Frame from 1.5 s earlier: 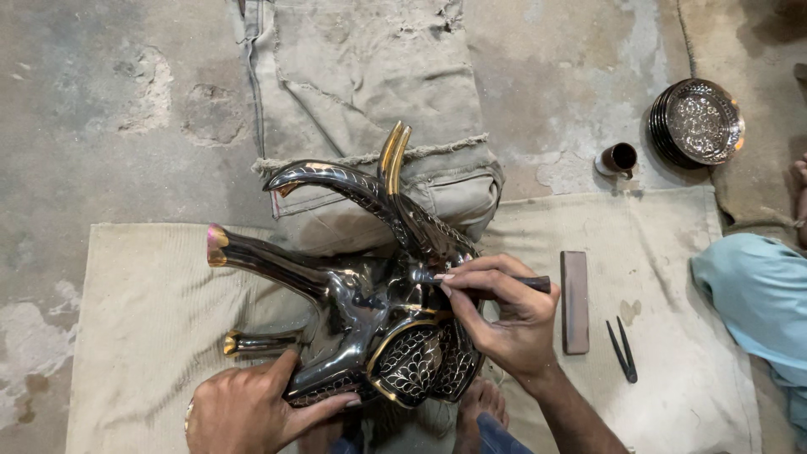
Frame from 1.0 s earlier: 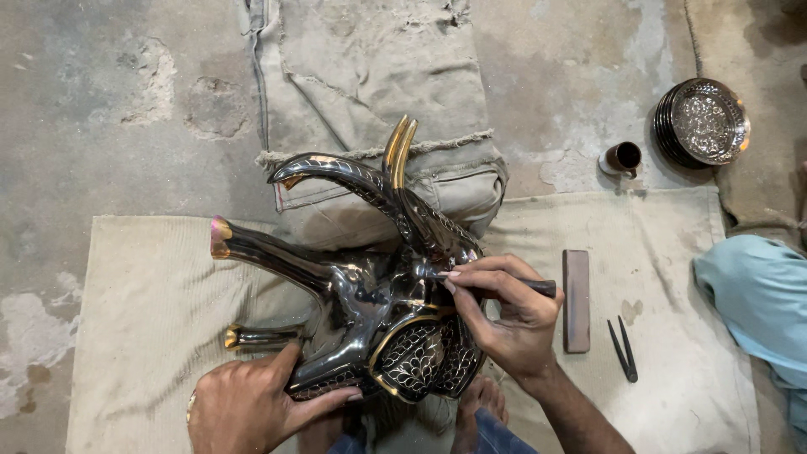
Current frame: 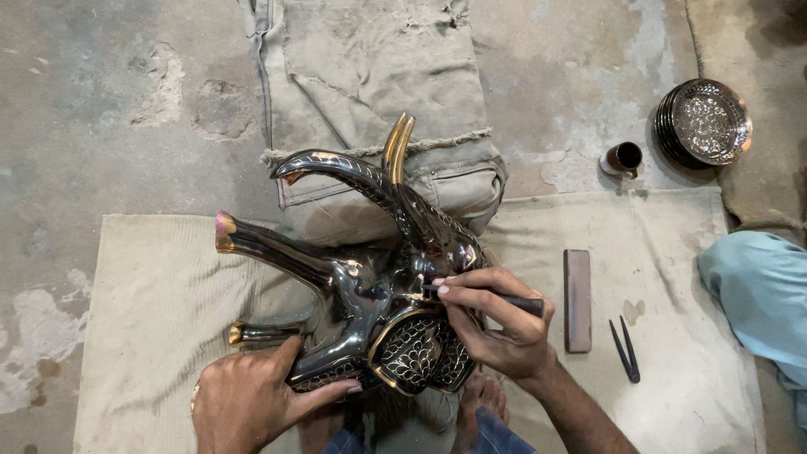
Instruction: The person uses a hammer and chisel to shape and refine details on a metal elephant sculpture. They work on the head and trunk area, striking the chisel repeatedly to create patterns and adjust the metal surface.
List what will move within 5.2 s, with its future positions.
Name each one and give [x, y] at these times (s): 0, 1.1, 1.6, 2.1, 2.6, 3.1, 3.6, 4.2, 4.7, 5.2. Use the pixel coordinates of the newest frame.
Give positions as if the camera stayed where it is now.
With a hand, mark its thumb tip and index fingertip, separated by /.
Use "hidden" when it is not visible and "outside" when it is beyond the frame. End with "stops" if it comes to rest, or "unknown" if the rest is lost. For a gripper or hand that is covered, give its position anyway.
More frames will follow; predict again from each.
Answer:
dark metal engraving chisel: [489, 298] [476, 257] [471, 257] [463, 256] [461, 256] [467, 260] [476, 258] [486, 262] [489, 258] [496, 261]
right hand: [446, 300]/[444, 292] [461, 297]/[452, 293] [458, 295]/[447, 289] [454, 295]/[443, 290] [453, 296]/[442, 291] [461, 302]/[455, 295] [464, 299]/[458, 295] [480, 304]/[472, 300] [477, 303]/[472, 297] [492, 299]/[484, 297]

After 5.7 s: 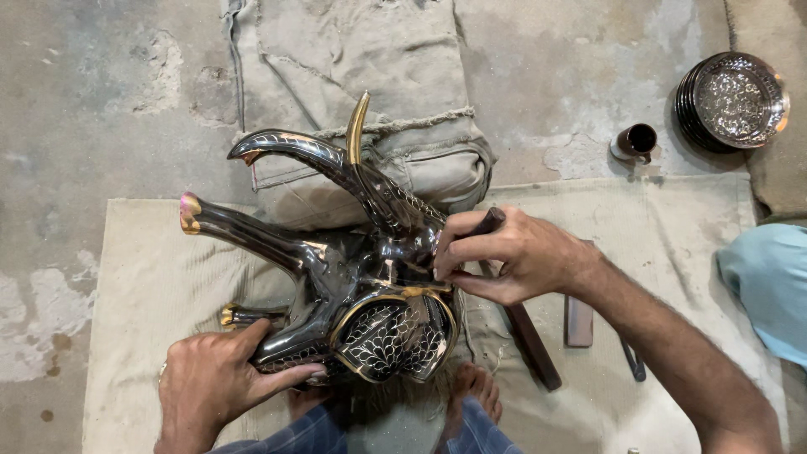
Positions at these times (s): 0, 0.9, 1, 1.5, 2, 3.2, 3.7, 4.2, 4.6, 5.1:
dark metal engraving chisel: [469, 241] [487, 248] [488, 247] [496, 253] [499, 254] [505, 253] [502, 253] stops
left hand: [322, 370]/[265, 339] [319, 371]/[263, 338] [319, 371]/[264, 336] [316, 371]/[264, 337] [315, 373]/[260, 339] [317, 377]/[272, 324] [318, 376]/[271, 328] [317, 376]/[267, 337] stops
right hand: [458, 286]/[447, 281] [472, 290]/[463, 283] [471, 288]/[462, 284] [479, 290]/[473, 286] [475, 289]/[475, 286] [472, 250]/[473, 237] [468, 245]/[474, 232] stops

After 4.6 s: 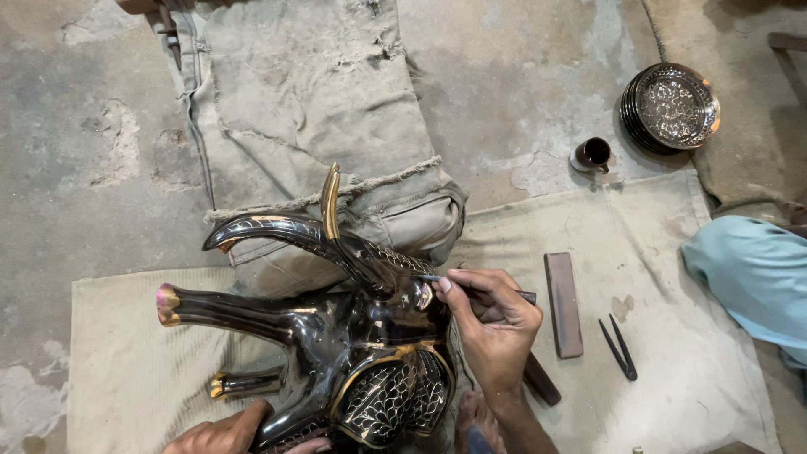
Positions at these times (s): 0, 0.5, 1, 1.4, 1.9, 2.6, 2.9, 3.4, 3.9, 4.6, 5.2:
dark metal engraving chisel: [479, 288] [478, 287] [479, 288] [479, 290] [478, 292] [475, 293] [480, 292] [471, 285] [470, 282] [471, 279] [467, 271]
left hand: [320, 438]/[261, 408] [323, 438]/[260, 413] [323, 437]/[259, 409] [322, 441]/[258, 416] [324, 442]/[256, 420] [321, 444]/[254, 428] [322, 442]/[253, 427] [321, 437]/[255, 420] [321, 441]/[259, 412] [321, 438]/[262, 401] [318, 439]/[264, 403]
right hand: [448, 285]/[450, 273] [446, 286]/[448, 274] [446, 287]/[449, 276] [445, 291]/[447, 279] [442, 299]/[442, 288] [439, 301]/[439, 291] [448, 303]/[446, 292] [435, 294]/[433, 281] [433, 296]/[432, 286] [437, 307]/[433, 297] [441, 305]/[434, 297]

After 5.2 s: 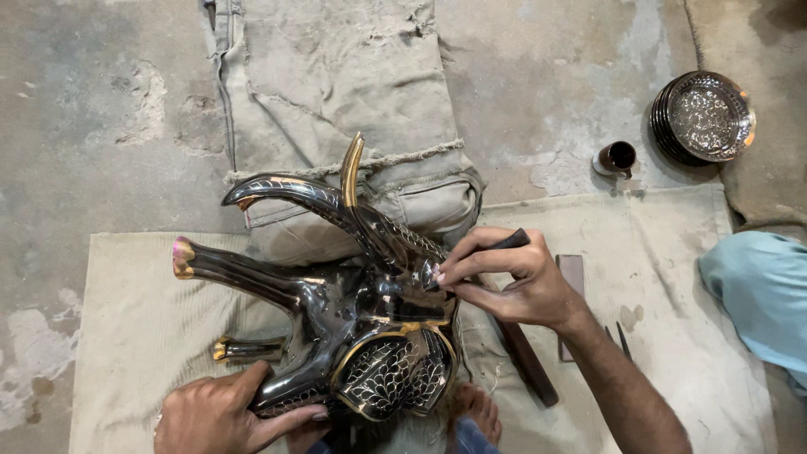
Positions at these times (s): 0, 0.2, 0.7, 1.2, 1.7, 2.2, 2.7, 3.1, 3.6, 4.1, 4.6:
dark metal engraving chisel: [480, 260] [478, 252] [468, 246] [460, 243] [448, 246] [501, 305] [504, 311] [501, 311] [501, 313] [513, 302] [488, 272]
left hand: [315, 411]/[265, 372] [319, 411]/[265, 371] [319, 410]/[262, 378] [319, 411]/[260, 382] [322, 412]/[262, 382] [322, 412]/[258, 386] [320, 415]/[257, 386] [319, 413]/[258, 379] [318, 413]/[257, 384] [317, 410]/[257, 387] [319, 410]/[263, 374]
right hand: [450, 292]/[444, 283] [456, 293]/[448, 288] [457, 289]/[445, 288] [455, 290]/[443, 290] [465, 291]/[454, 295] [479, 308]/[480, 298] [478, 304]/[481, 296] [474, 307]/[477, 299] [477, 308]/[479, 302] [486, 297]/[488, 293] [462, 269]/[467, 256]

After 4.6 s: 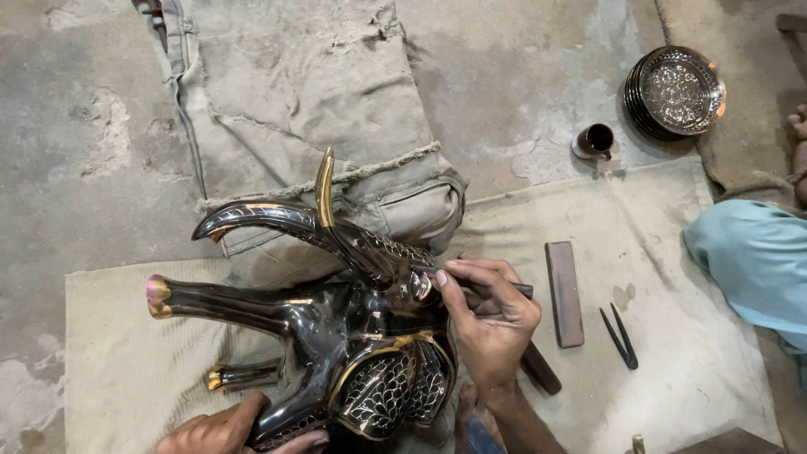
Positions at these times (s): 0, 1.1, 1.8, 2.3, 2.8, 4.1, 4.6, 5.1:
left hand: [319, 432]/[258, 402] [322, 434]/[257, 411] [324, 435]/[255, 416] [324, 440]/[255, 422] [323, 441]/[257, 421] [344, 203]/[333, 137] stops
right hand: [446, 278]/[450, 264] [440, 282]/[444, 272] [443, 285]/[446, 272] [434, 295]/[437, 283] [449, 292]/[449, 283] [442, 288]/[440, 275] stops

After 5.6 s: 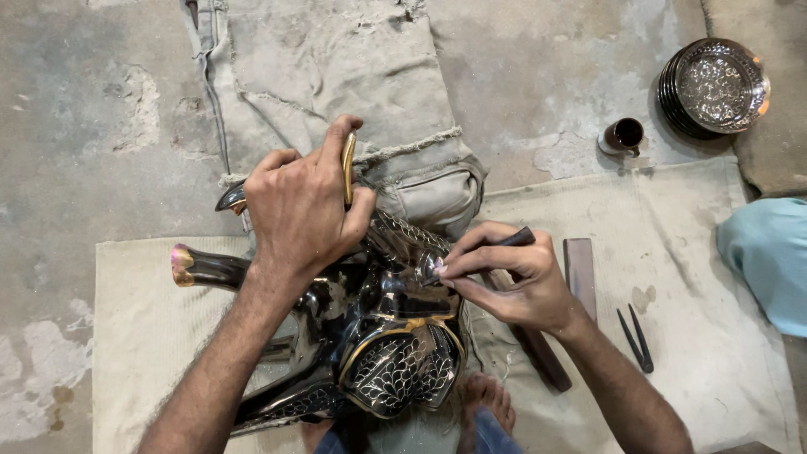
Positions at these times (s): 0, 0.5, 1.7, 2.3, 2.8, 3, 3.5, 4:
dark metal engraving chisel: [480, 256] [476, 252] [464, 247] [459, 243] [511, 314] [510, 317] [507, 319] [506, 326]
right hand: [449, 283]/[445, 273] [452, 287]/[446, 277] [463, 292]/[451, 292] [470, 290]/[459, 291] [489, 316]/[489, 306] [485, 313]/[488, 300] [481, 314]/[485, 305] [476, 318]/[480, 312]

